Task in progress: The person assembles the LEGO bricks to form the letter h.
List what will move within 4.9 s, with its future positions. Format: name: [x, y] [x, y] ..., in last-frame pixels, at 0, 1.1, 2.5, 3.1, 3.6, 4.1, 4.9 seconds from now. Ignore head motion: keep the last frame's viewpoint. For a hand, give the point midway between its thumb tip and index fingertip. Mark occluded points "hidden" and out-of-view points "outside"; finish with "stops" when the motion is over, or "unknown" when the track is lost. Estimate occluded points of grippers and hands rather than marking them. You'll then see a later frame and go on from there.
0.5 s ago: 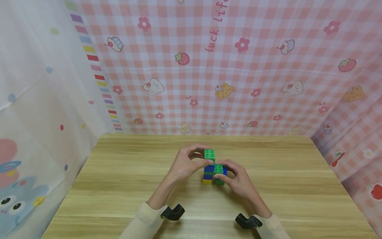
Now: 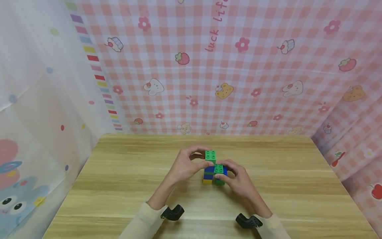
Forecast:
left hand: [211, 156] [211, 157] [206, 168] [203, 166] [202, 165] [201, 163] [199, 164]

